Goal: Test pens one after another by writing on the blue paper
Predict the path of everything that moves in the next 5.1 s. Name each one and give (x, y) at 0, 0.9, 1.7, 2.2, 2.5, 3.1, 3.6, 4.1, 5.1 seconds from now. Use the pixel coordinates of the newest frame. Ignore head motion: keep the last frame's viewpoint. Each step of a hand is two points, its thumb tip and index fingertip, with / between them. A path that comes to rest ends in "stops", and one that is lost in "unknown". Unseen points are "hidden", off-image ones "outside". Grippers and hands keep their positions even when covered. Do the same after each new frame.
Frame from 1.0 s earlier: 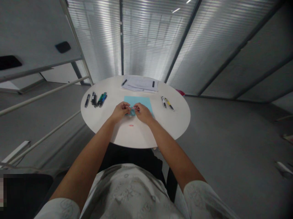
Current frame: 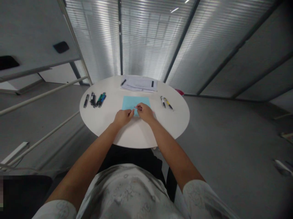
pink pen: (138, 108) (137, 109) (135, 109) (134, 109) stops
left hand: (134, 111)/(130, 118) (124, 107)/(127, 109) (128, 108)/(129, 108) unknown
right hand: (139, 110)/(136, 108) (138, 111)/(135, 110) (136, 110)/(132, 107) (133, 109)/(130, 108) (133, 109)/(130, 109) (133, 109)/(131, 110) (132, 110)/(130, 110) (132, 110)/(131, 111) (133, 111)/(132, 109)

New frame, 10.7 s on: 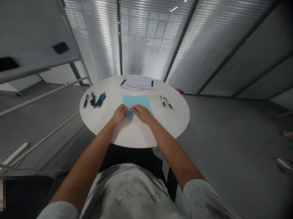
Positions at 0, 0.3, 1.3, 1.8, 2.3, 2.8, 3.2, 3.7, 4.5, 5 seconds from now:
pink pen: (130, 109) (132, 107) (145, 102) (150, 101) (149, 103) (148, 104) (149, 104) (147, 106) (151, 103) (148, 104)
right hand: (131, 109)/(131, 111) (135, 107)/(136, 105) (156, 96)/(149, 100) (163, 93)/(154, 100) (149, 95)/(144, 102) (143, 104)/(140, 105) (143, 103)/(141, 106) (141, 107)/(140, 110) (145, 105)/(143, 109) (144, 105)/(146, 98)

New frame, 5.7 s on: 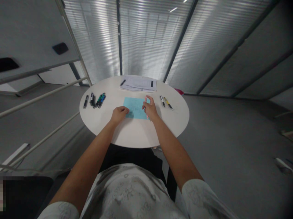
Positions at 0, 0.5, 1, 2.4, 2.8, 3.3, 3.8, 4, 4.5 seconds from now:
pink pen: (146, 103) (152, 99) (161, 100) (161, 103) stops
right hand: (144, 102)/(146, 97) (152, 103)/(153, 98) (165, 106)/(163, 101) (164, 106)/(163, 104) (164, 104)/(165, 103) (164, 102)/(166, 104) (164, 105)/(165, 104) (164, 103)/(167, 104) (163, 105)/(166, 103)

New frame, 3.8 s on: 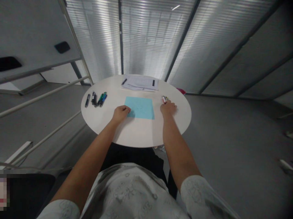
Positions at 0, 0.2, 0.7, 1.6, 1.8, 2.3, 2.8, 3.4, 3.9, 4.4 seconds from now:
left hand: (127, 110)/(131, 111) (128, 110)/(131, 111) (128, 110)/(130, 111) (128, 109)/(131, 110) (128, 106)/(131, 106) (107, 102)/(104, 98) (104, 105)/(101, 101) (102, 105)/(98, 102) (103, 104)/(99, 102) (104, 104)/(101, 103)
right hand: (165, 104)/(167, 103) (166, 102)/(168, 103) (164, 104)/(168, 103) (143, 108)/(141, 108) stops

